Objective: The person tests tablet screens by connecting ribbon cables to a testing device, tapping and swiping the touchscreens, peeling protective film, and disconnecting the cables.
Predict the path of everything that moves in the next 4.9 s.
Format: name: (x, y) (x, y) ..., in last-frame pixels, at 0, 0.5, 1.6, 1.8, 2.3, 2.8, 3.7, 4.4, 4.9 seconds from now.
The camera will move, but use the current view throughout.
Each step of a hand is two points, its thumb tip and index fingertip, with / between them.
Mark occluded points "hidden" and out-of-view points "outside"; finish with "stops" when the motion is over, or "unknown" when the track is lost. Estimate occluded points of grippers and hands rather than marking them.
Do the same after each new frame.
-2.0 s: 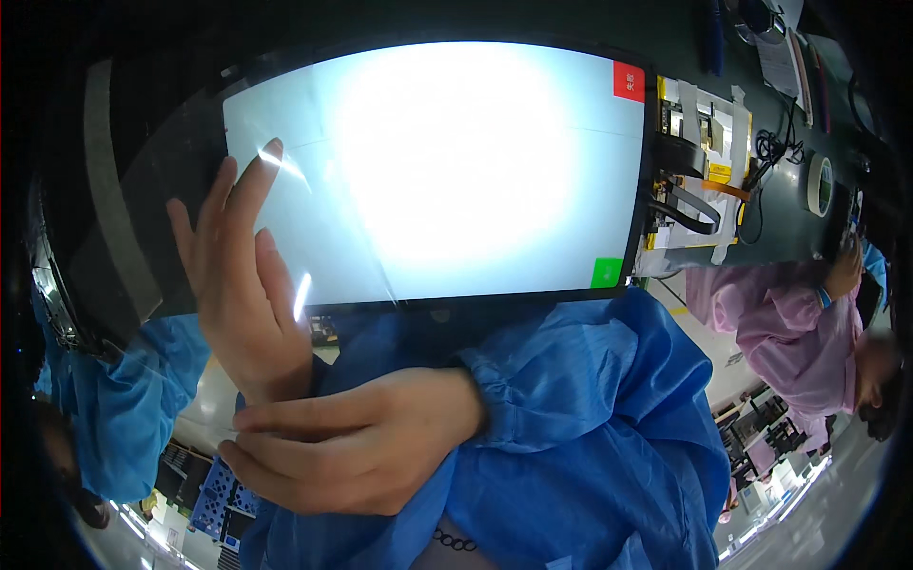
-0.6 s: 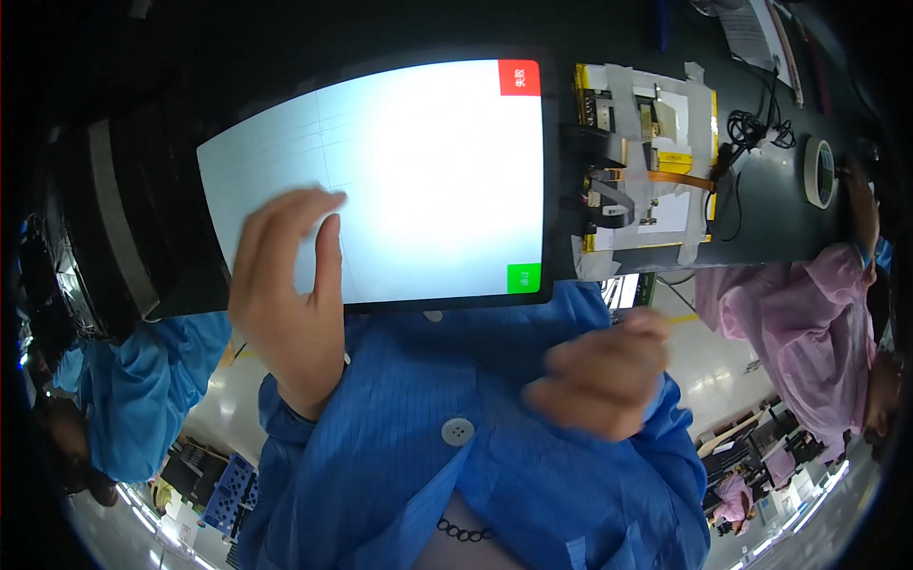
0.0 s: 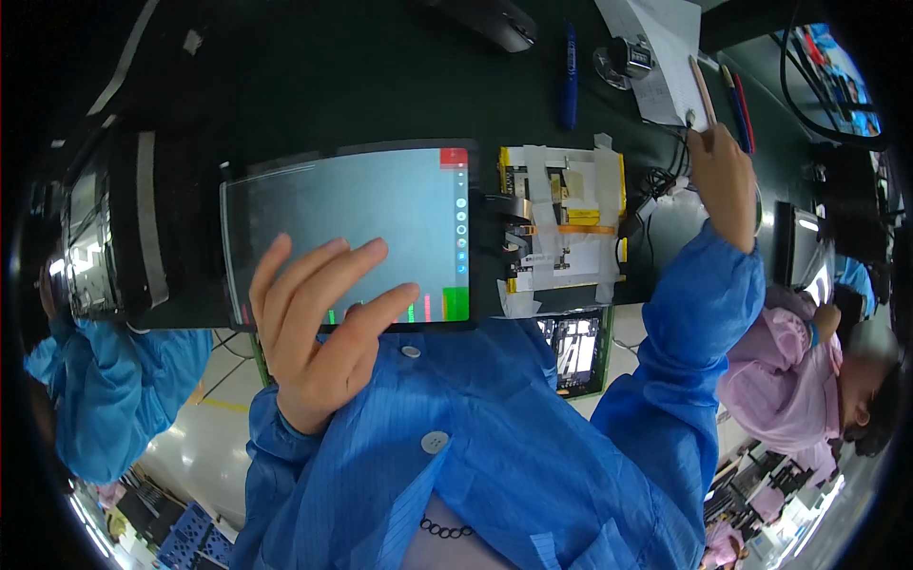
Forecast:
black cable with taped plug: (638, 217) (691, 213) (509, 242) (493, 255) (496, 254) (490, 262) (479, 276) stops
left hand: (361, 301)/(401, 288) (296, 311)/(327, 284) (431, 184)/(457, 97) (406, 185)/(424, 108) (238, 264)/(195, 224) (255, 260)/(200, 217) (262, 309)/(209, 260) (252, 311)/(220, 265) (467, 277)/(460, 147)
right hand: (689, 129)/(696, 132) (765, 131)/(770, 119) (527, 260)/(541, 259) (524, 271)/(530, 264) (529, 266)/(531, 260) (519, 270)/(518, 260) (508, 19)/outside (514, 21)/outside (510, 282)/(519, 271)

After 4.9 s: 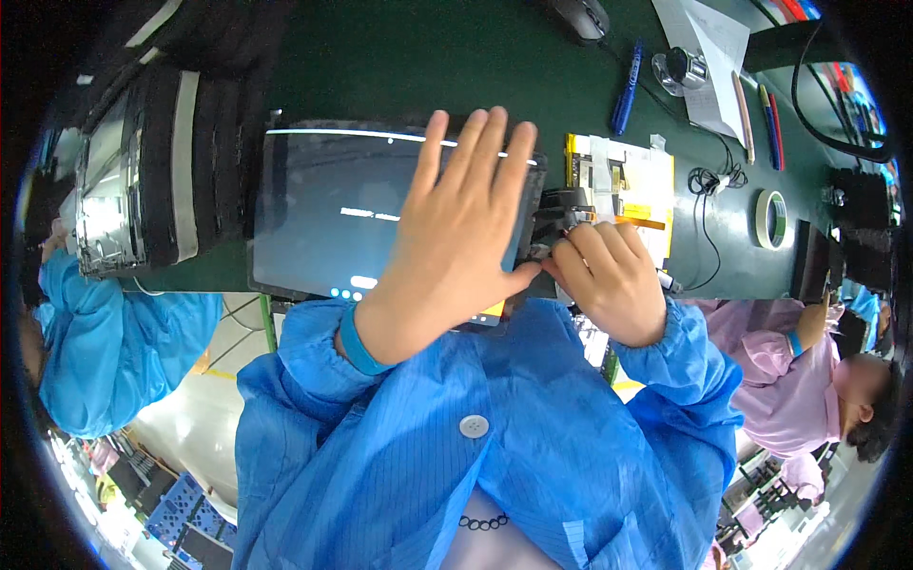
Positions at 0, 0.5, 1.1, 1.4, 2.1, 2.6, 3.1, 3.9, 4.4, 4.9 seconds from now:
black cable with taped plug: (541, 252) (540, 255) (563, 276) (546, 282) (541, 260) (547, 251) (544, 238) (560, 246) stops
left hand: (519, 260)/(532, 131) (504, 259)/(509, 143) (414, 208)/(342, 106) (263, 256)/(231, 218) (246, 265)/(227, 230) (245, 259)/(232, 225) (266, 266)/(226, 228) (344, 299)/(263, 250) (333, 289)/(267, 250) (327, 289)/(270, 251)
right hand: (559, 268)/(569, 257) (565, 275)/(573, 268) (565, 300)/(587, 284) (559, 293)/(573, 281) (553, 275)/(562, 265) (561, 267)/(570, 257) (558, 255)/(566, 244) (588, 24)/outside (581, 27)/outside (583, 30)/outside

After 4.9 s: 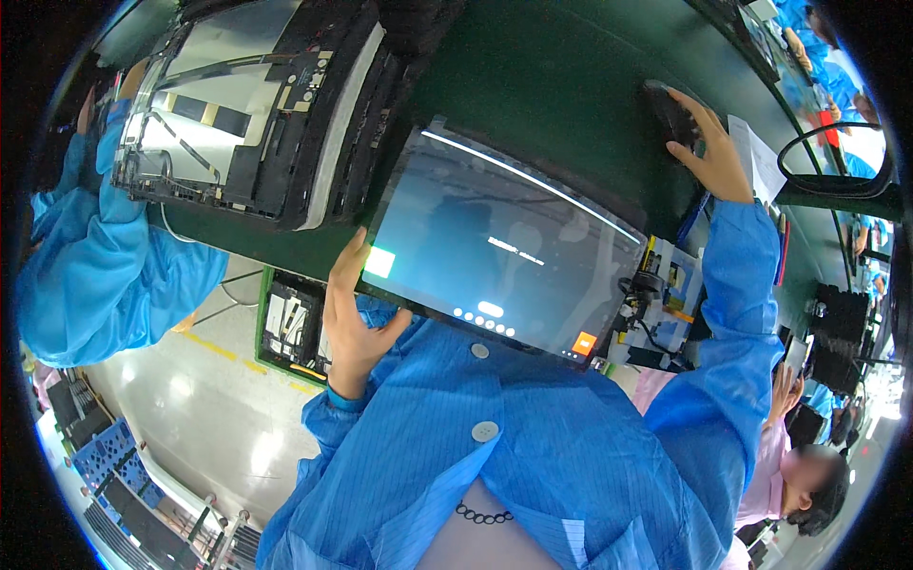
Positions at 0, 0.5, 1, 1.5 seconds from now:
black cable with taped plug: (628, 322) (628, 322) (621, 311) (651, 327)
left hand: (400, 298)/(368, 245) (401, 324)/(340, 250) (600, 314)/(632, 212) (579, 313)/(615, 214)
right hand: (677, 144)/(678, 90) (688, 303)/(683, 263) (624, 330)/(638, 324) (660, 333)/(670, 326)

